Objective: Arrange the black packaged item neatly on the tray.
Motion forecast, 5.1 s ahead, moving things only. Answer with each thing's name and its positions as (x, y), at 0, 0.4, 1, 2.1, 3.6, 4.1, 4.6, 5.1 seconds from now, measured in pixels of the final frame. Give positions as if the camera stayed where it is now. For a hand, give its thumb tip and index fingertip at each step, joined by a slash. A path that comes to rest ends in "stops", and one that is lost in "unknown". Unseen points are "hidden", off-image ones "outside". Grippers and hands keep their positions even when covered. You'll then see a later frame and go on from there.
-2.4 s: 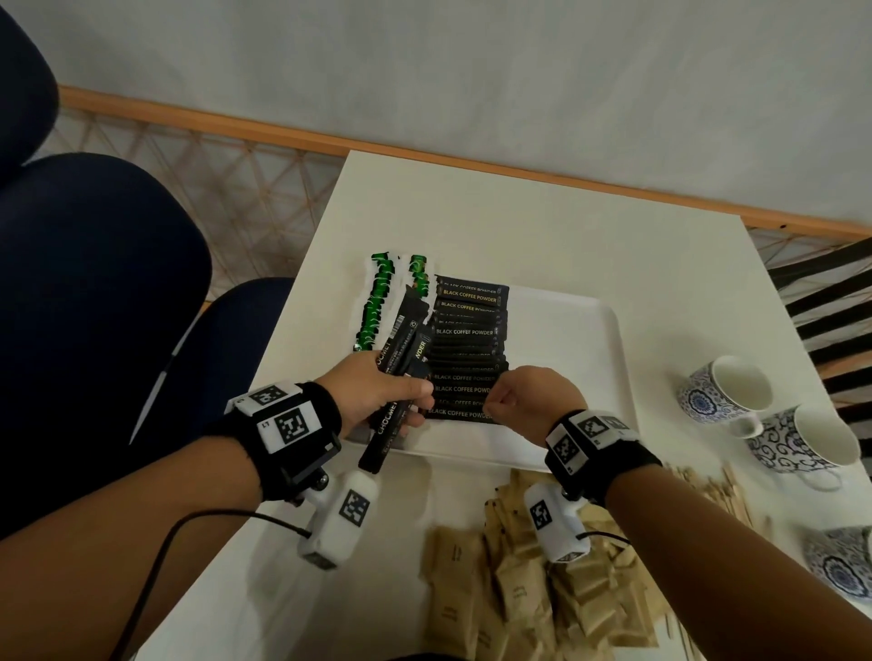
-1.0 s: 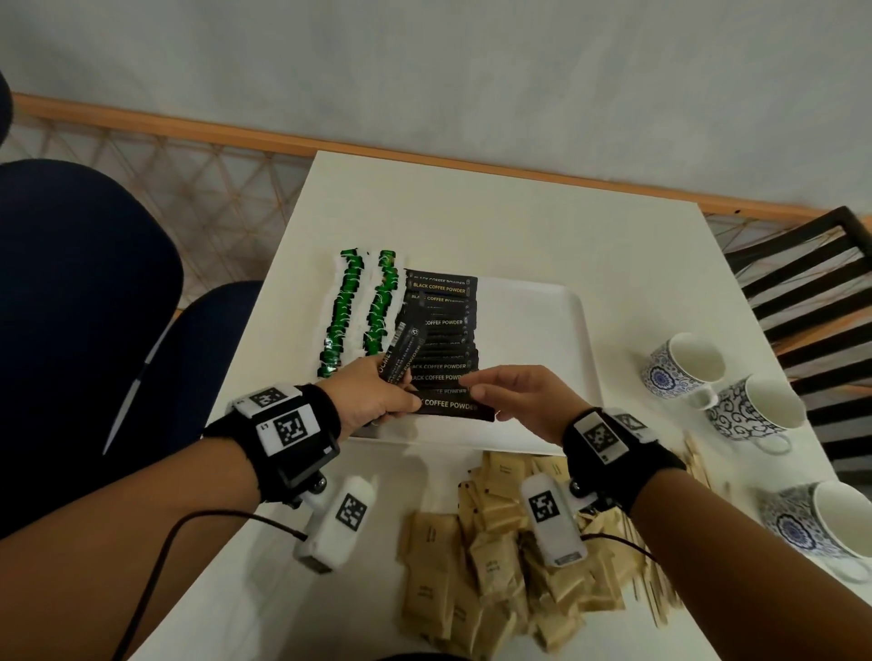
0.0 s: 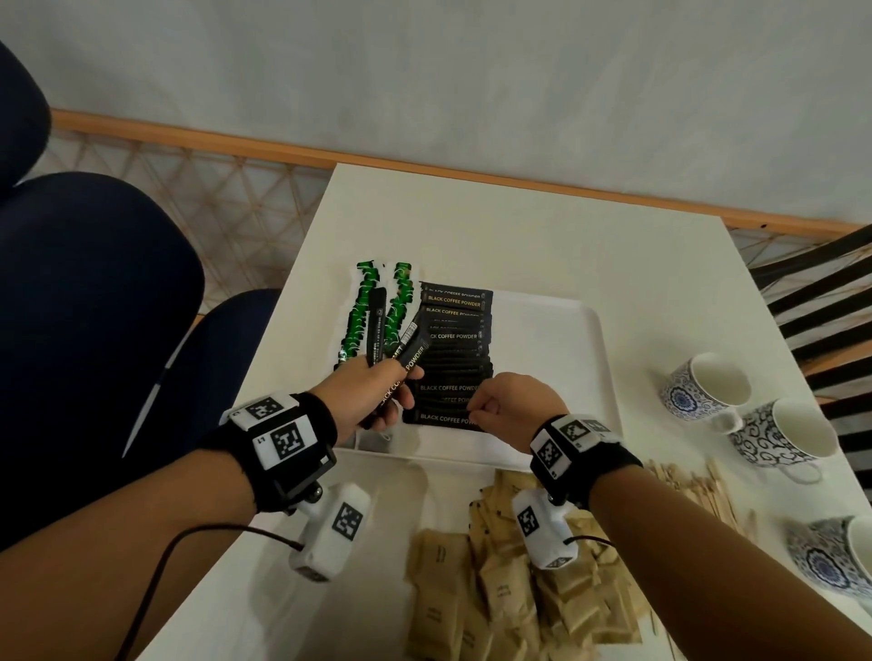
bunch of black coffee sticks: (395, 350) (364, 317) (312, 314) (408, 343) (432, 374) (454, 399) (423, 357) (411, 342)
black coffee stick: hidden (402, 354) (367, 346) (449, 426) (464, 420) stops
left hand: (400, 370)/(420, 376) (389, 349)/(382, 369) (341, 345)/(327, 363) (421, 407)/(408, 381) (442, 412)/(430, 407) (460, 396)/(462, 410) (428, 388)/(428, 383) (416, 365)/(414, 364)
right hand: (474, 411)/(468, 411) (460, 383)/(455, 382) (405, 351)/(392, 338) (481, 403)/(464, 403) (461, 382)/(461, 362) (485, 390)/(480, 358) (491, 397)/(492, 393) (481, 399)/(477, 400)

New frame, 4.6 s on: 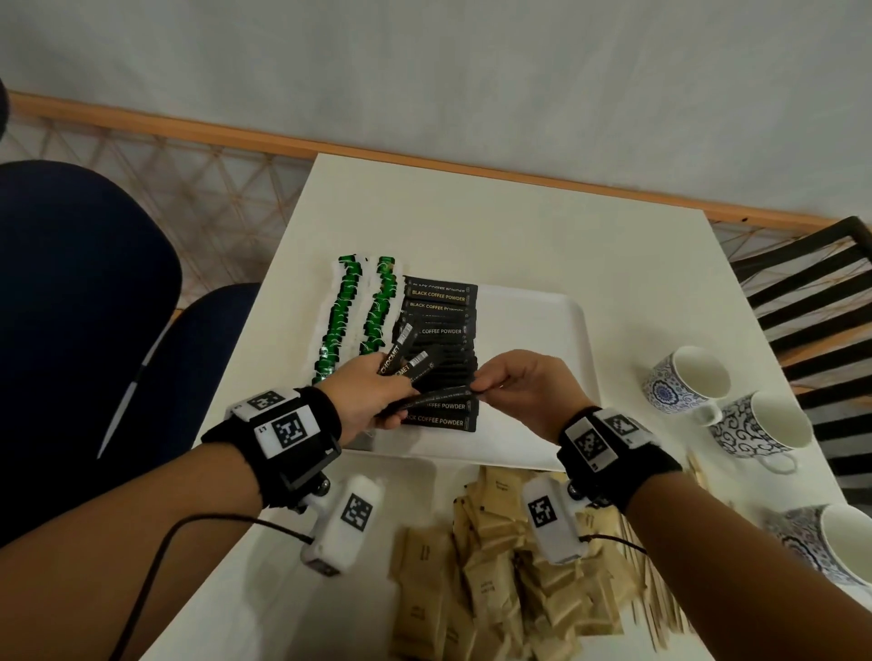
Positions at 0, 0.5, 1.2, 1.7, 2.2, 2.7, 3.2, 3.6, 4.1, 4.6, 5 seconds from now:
bunch of black coffee sticks: (406, 353) (394, 338) (409, 349) (430, 373) (402, 357) (392, 337) (389, 332) (415, 359) (444, 392) (448, 439) (445, 447)
black coffee stick: (439, 398) (432, 401) (428, 422) (439, 432) (439, 432) (439, 432) hidden hidden hidden hidden hidden
black coffee stick: hidden hidden hidden hidden (446, 389) (436, 384) (432, 438) (426, 423) (438, 434) hidden hidden
left hand: (412, 385)/(411, 380) (399, 362)/(397, 361) (407, 367)/(408, 368) (411, 389)/(422, 388) (412, 384)/(426, 390) (403, 382)/(407, 369) (389, 364)/(395, 368) (397, 382)/(409, 376) (425, 396)/(436, 387) (427, 426)/(433, 421) (412, 429)/(423, 428)
right hand: (475, 393)/(476, 390) (466, 395)/(461, 396) (454, 412)/(469, 418) (448, 378)/(447, 347) (475, 372)/(464, 359) (467, 378)/(452, 355) (461, 424)/(450, 422) (448, 419)/(452, 411) (460, 375)/(455, 377) (472, 431)/(467, 430) (466, 438)/(466, 391)

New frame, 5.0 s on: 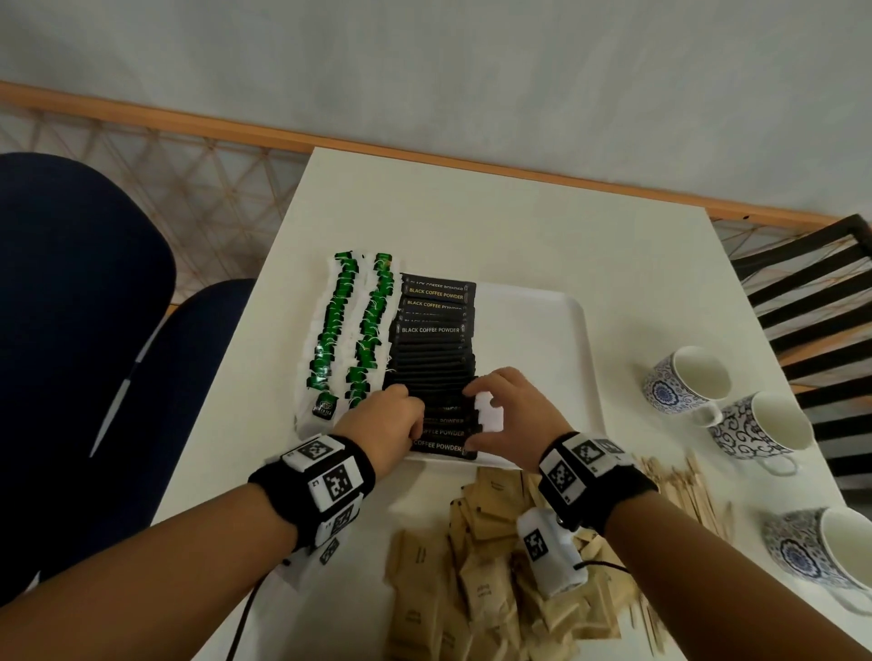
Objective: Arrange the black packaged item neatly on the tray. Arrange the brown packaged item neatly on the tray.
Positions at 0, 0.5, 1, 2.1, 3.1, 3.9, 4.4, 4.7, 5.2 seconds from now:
pile of brown sugar packets: (493, 572) (493, 572) (493, 572) (493, 572) (493, 572) (493, 572) (478, 552) (476, 540) (463, 542)
left hand: (407, 430)/(419, 428) (422, 434)/(430, 401) (457, 403)/(442, 341) (463, 379)/(449, 324) (467, 368)/(451, 305) (466, 481)/(474, 385) outside/(464, 499) (470, 618)/(460, 507) (457, 515)/(470, 475)
right hand: (462, 439)/(463, 391) (455, 435)/(463, 373) (477, 393)/(483, 336) (496, 362)/(499, 330) (478, 309)/(480, 273) (559, 450)/(542, 426) (542, 568)/(542, 483) (543, 551)/(543, 471) (529, 531)/(523, 483)

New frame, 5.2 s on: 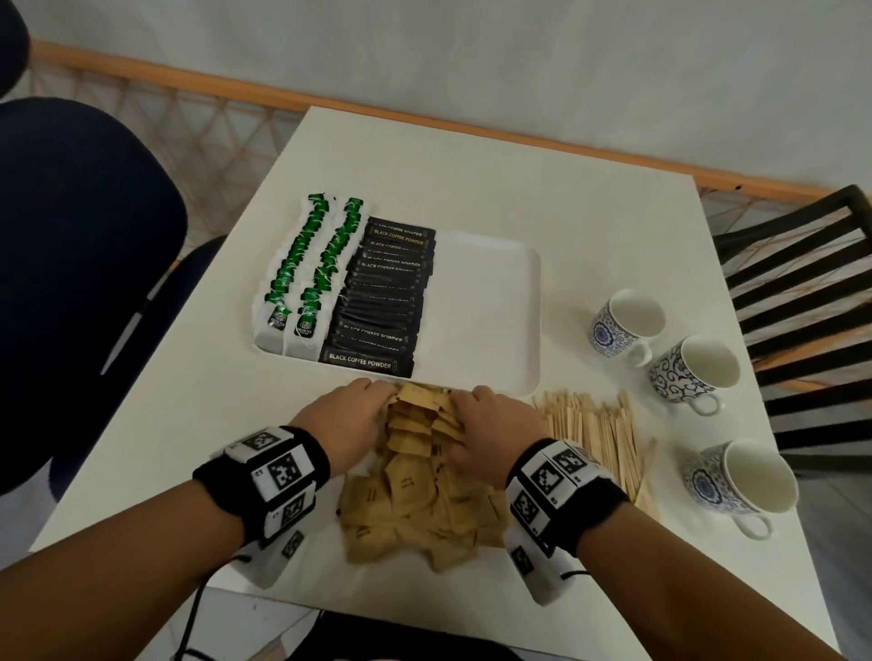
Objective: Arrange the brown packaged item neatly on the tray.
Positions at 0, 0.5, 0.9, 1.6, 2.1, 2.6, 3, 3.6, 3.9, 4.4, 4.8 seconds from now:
pile of brown sugar packets: (420, 477) (430, 495) (427, 499) (445, 498) stops
bunch of brown sugar packets: hidden (445, 403) (447, 400) (410, 341) (433, 327) (432, 290) (419, 266) (403, 248) (400, 241) (409, 246) (416, 248)
brown sugar packet: hidden hidden hidden hidden hidden hidden (453, 290) (461, 254) (453, 242) (451, 240) (450, 233)
left hand: (382, 415)/(402, 387) (434, 412)/(445, 382) (427, 403)/(431, 391) (414, 344)/(421, 341) (445, 335)/(446, 312) (442, 282)/(438, 282) (433, 254)/(432, 258) (415, 236)/(415, 242) (411, 228)/(411, 234) (421, 233)/(421, 241) (430, 226)/(429, 236)
right hand: (445, 435)/(450, 399) (451, 415)/(446, 388) (452, 401)/(441, 380) (464, 370)/(466, 354) (442, 317)/(447, 304) (450, 267)/(446, 256) (458, 284)/(456, 277) (472, 247)/(469, 251) (463, 232)/(463, 239) (462, 223)/(469, 235) (439, 223)/(441, 226)

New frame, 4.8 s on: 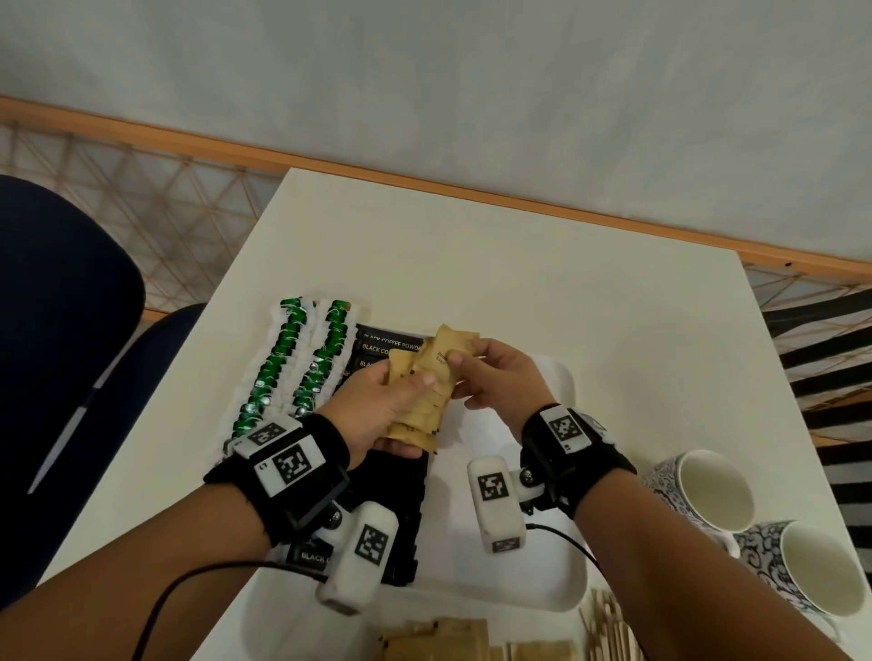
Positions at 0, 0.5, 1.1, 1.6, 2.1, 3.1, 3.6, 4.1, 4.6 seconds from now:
bunch of brown sugar packets: (420, 395) (397, 388) (405, 394) (417, 404) (406, 401) (424, 415) (391, 385) (401, 390) (396, 383)
brown sugar packet: (450, 350) (477, 361) (461, 372) (461, 368) stops
brown sugar packet: hidden hidden hidden (438, 365) (468, 389) (463, 383) stops
brown sugar packet: hidden hidden hidden hidden hidden (439, 379) (463, 401) (460, 407) hidden
left hand: (439, 369)/(436, 374) (407, 357)/(408, 364) (414, 365)/(417, 371) (433, 370)/(431, 377) (403, 395)/(420, 375) (439, 400)/(436, 388) (389, 374)/(388, 350) (395, 376)/(400, 356) (394, 361)/(402, 351)
right hand: (449, 355)/(452, 356) (492, 351)/(486, 352) (464, 352)/(486, 337) (446, 362)/(450, 368) (468, 376)/(477, 374) (447, 369)/(452, 376) (470, 389)/(480, 387) (463, 382)/(487, 372) (460, 387)/(462, 387)

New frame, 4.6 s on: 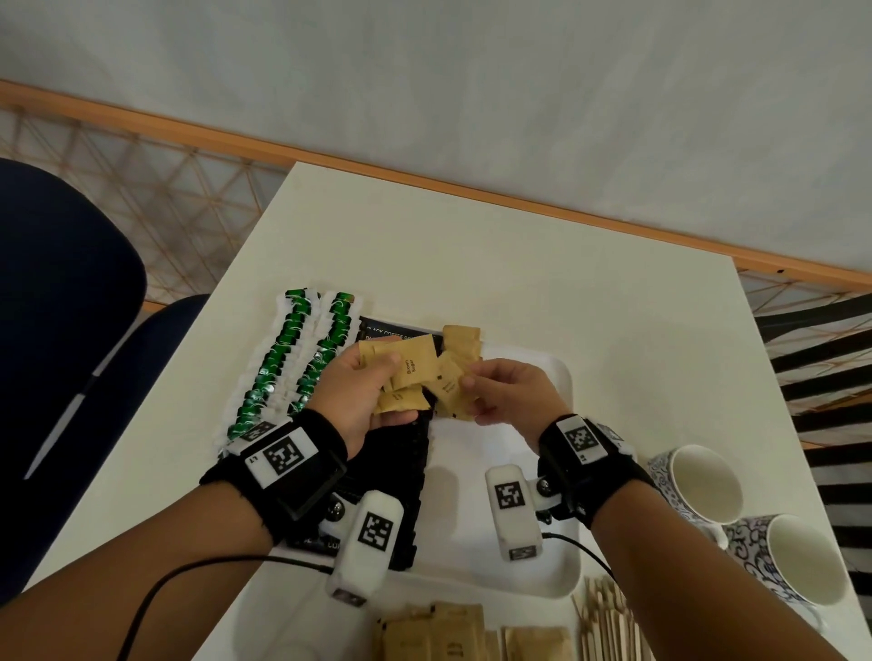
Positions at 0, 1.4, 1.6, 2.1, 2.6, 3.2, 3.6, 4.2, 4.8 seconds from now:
bunch of brown sugar packets: (399, 373) (412, 385) (418, 392) (392, 384) (406, 389) (429, 424) (428, 430) (403, 375) (409, 400)
brown sugar packet: (451, 384) (456, 421) (452, 422) (452, 422) (452, 422) (452, 422) (452, 422) (452, 422) hidden
brown sugar packet: hidden (432, 382) (442, 390) (464, 421) (453, 427) (461, 443) (461, 443) hidden hidden
brown sugar packet: hidden hidden hidden (391, 369) (413, 375) (446, 404) (464, 407) (457, 437) (451, 436)
brown sugar packet: hidden hidden hidden hidden hidden hidden hidden (411, 369) (431, 382)
left hand: (397, 353)/(405, 343) (415, 367)/(417, 350) (433, 374)/(429, 357) (375, 372)/(397, 342) (400, 369)/(406, 357) (429, 382)/(441, 373) (445, 400)/(446, 382) (405, 381)/(390, 347) (418, 385)/(411, 359)
right hand: (461, 379)/(463, 379) (469, 372)/(473, 389) (448, 378)/(446, 371) (475, 428)/(482, 423) (462, 426)/(479, 406) (487, 396)/(455, 366) (467, 418)/(457, 400) (466, 430)/(475, 430) (475, 386)/(482, 402)

